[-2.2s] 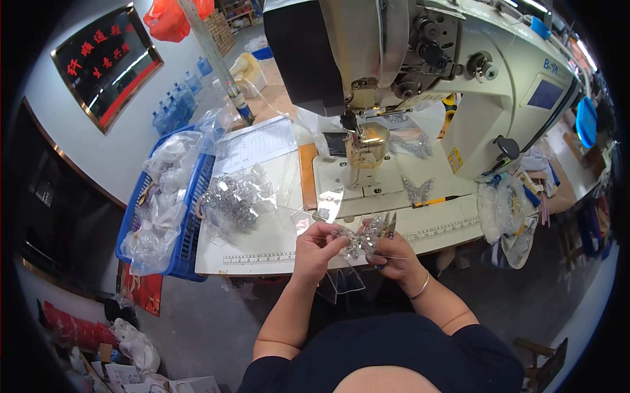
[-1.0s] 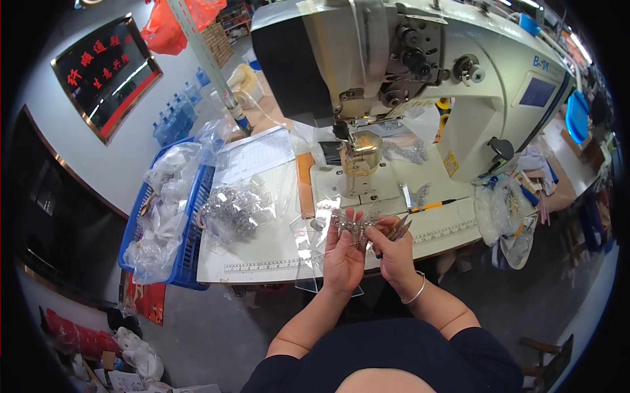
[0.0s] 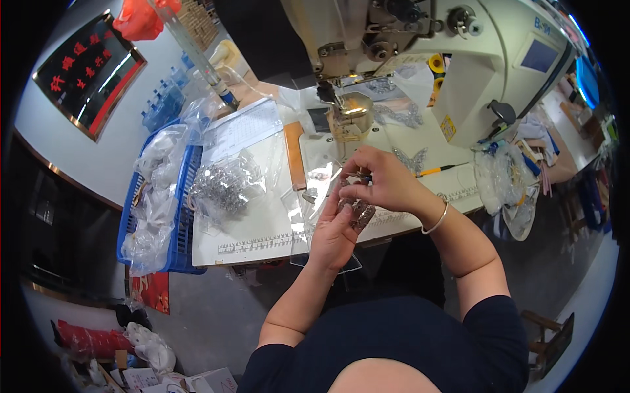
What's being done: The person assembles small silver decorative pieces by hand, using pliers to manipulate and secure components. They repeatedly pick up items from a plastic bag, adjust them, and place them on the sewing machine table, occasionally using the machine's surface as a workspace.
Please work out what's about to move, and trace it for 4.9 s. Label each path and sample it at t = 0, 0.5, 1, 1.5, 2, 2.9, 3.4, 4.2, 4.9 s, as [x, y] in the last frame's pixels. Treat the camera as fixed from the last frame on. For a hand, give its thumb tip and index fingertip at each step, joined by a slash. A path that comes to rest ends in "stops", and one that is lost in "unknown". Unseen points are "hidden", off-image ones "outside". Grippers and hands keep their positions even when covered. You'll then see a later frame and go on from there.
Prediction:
metal thread snips: [360, 177] [354, 176] [357, 177] [357, 179] [359, 181] [388, 233] [391, 213] [410, 152] [391, 98]
rhinestone butterfly on clear strap: [356, 204] [361, 209] [356, 208] [355, 210] [358, 212] [339, 193] [349, 208] [375, 171] [349, 120]
left hand: [347, 206]/[344, 181] [343, 206]/[344, 184] [331, 200]/[346, 181] [332, 201]/[345, 183] [353, 211]/[340, 185] [332, 208]/[337, 195] [349, 231]/[351, 215] [368, 189]/[374, 167] [334, 120]/[330, 117]
right hand: [348, 193]/[349, 175] [346, 193]/[352, 181] [347, 191]/[353, 182] [345, 190]/[353, 181] [348, 199]/[347, 163] [375, 229]/[360, 216] [363, 212]/[365, 215] [383, 166]/[387, 166] [359, 108]/[362, 112]

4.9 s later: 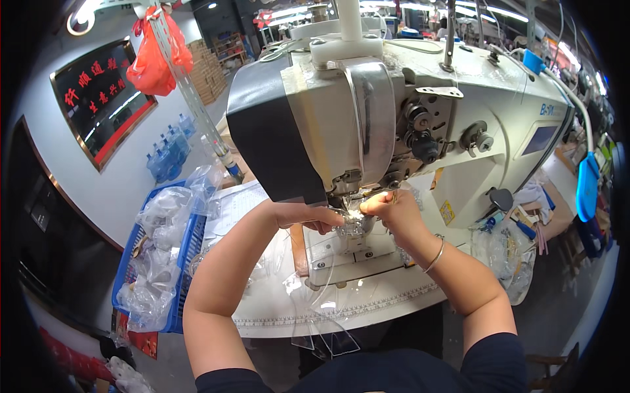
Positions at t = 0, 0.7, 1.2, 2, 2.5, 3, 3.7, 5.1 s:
metal thread snips: [396, 196] [391, 194] [390, 195] [426, 263] [419, 277] [410, 295] [396, 295] [365, 316]
rhinestone butterfly on clear strap: [354, 220] [351, 219] [351, 219] [354, 282] [354, 300] [353, 316] [353, 313] [354, 319]
left hand: [341, 222]/[336, 215] [335, 216]/[335, 198] [332, 212]/[335, 196] [348, 296]/[346, 280] [353, 317]/[348, 298] [338, 321]/[356, 309] [345, 317]/[351, 301] [343, 325]/[349, 306]
right hand: [365, 208]/[367, 211] [362, 200]/[362, 203] [361, 199]/[362, 200] [428, 236]/[419, 241] [373, 306]/[374, 293] [389, 306]/[399, 258] [393, 300]/[390, 280] [380, 319]/[376, 312]

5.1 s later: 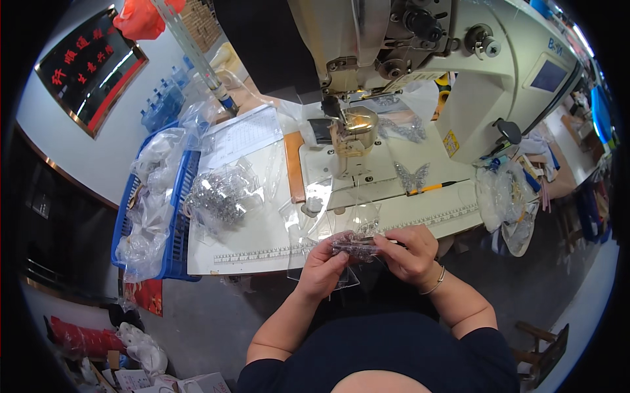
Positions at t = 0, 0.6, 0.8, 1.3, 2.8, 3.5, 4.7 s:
metal thread snips: [366, 243] [414, 219] [447, 209] [460, 209] [433, 214] [335, 207] [469, 164]
rhinestone butterfly on clear strap: [354, 247] [322, 221] [193, 194] [192, 198] hidden hidden hidden
clear plastic strap: hidden hidden hidden hidden [321, 227] [320, 225] [384, 233]
left hand: [342, 255]/[348, 232] [312, 234]/[316, 213] [190, 205]/[190, 200] [186, 193]/[191, 199] [286, 211]/[271, 193] [298, 218]/[285, 207] [274, 191]/[270, 182]
right hand: [381, 248]/[378, 238] [408, 221]/[411, 211] [445, 210]/[448, 200] [459, 204]/[456, 198] [426, 207]/[424, 203] [328, 218]/[326, 198] [438, 143]/[438, 143]

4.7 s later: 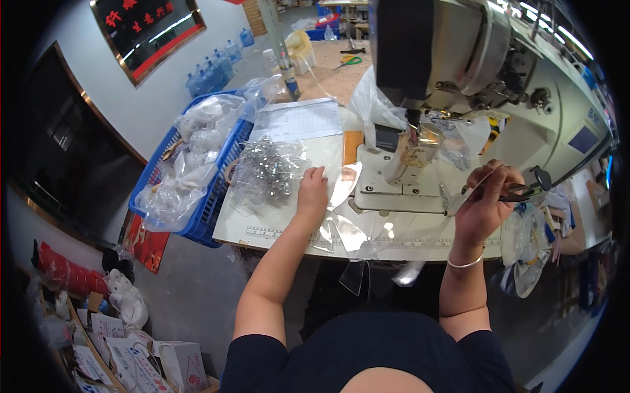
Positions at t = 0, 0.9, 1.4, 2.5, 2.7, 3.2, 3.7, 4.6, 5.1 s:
metal thread snips: [514, 193] [465, 193] [470, 190] [434, 221] [432, 224] stops
silver rhinestone butterfly: [448, 197] [448, 199] [450, 203] [409, 228] stops
clear plastic strap: [438, 234] [389, 232] [404, 224] [404, 228] [404, 231] [411, 232] stops
left hand: [326, 179]/[323, 170] [348, 212]/[355, 208] [396, 209]/[402, 196] [407, 221]/[404, 212] [404, 222]/[401, 213] [406, 226]/[404, 213] [407, 226]/[404, 216] [405, 229]/[400, 210] [401, 228]/[395, 211]
right hand: [495, 170]/[495, 170] [457, 203]/[462, 189] [457, 191]/[462, 190] [419, 219]/[419, 224] [419, 220]/[417, 226] [422, 219]/[420, 227] [423, 221]/[421, 228] stops

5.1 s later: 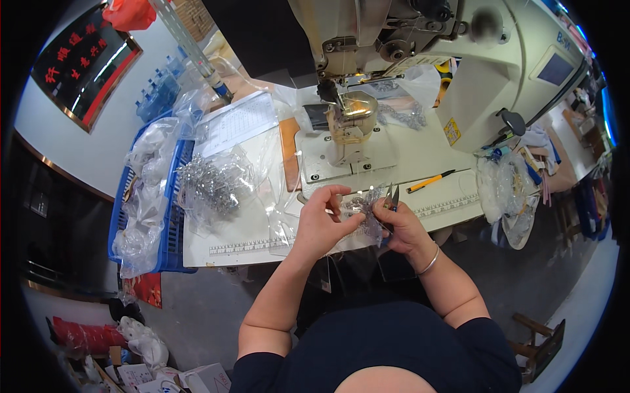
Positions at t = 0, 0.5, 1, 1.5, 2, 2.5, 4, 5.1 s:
metal thread snips: [391, 203] [405, 191] [406, 195] [396, 197] [386, 200] [383, 197] [383, 204] [389, 208]
left hand: [355, 213]/[345, 197] [354, 217]/[353, 212] [353, 219]/[348, 216] [352, 220]/[351, 202] [349, 218]/[347, 199] [349, 217]/[348, 198] [343, 215]/[347, 200] [342, 206]/[359, 200]
right hand: [377, 205]/[377, 210] [376, 202]/[377, 188] [382, 195]/[386, 199] [378, 197]/[378, 200] [363, 211]/[371, 195] [364, 208]/[373, 194] [363, 210]/[373, 196] [369, 216]/[380, 199]

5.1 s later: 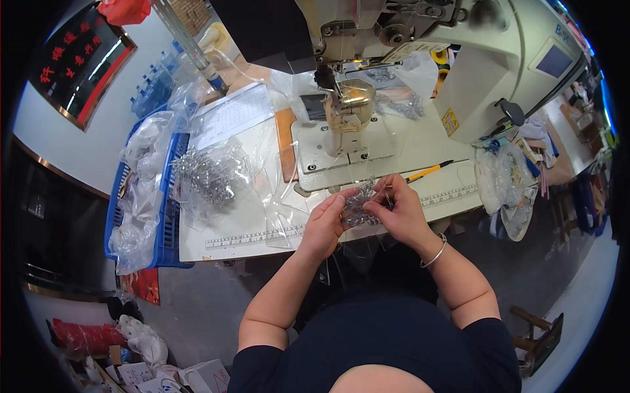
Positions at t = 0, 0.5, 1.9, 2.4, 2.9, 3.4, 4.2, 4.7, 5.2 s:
left hand: [340, 196]/[357, 190] [361, 215]/[357, 193] [335, 200]/[353, 192] [341, 202]/[357, 194] [341, 203]/[357, 195] [342, 202]/[358, 196] [341, 201]/[358, 195] [349, 213]/[354, 196] [354, 215]/[351, 198]
right hand: [368, 206]/[379, 189] [367, 208]/[380, 192] [375, 206]/[374, 207] [370, 206]/[371, 204] [370, 204]/[370, 203] [370, 206]/[370, 203] [370, 206]/[371, 201] [368, 206]/[369, 202] [368, 209]/[374, 197]

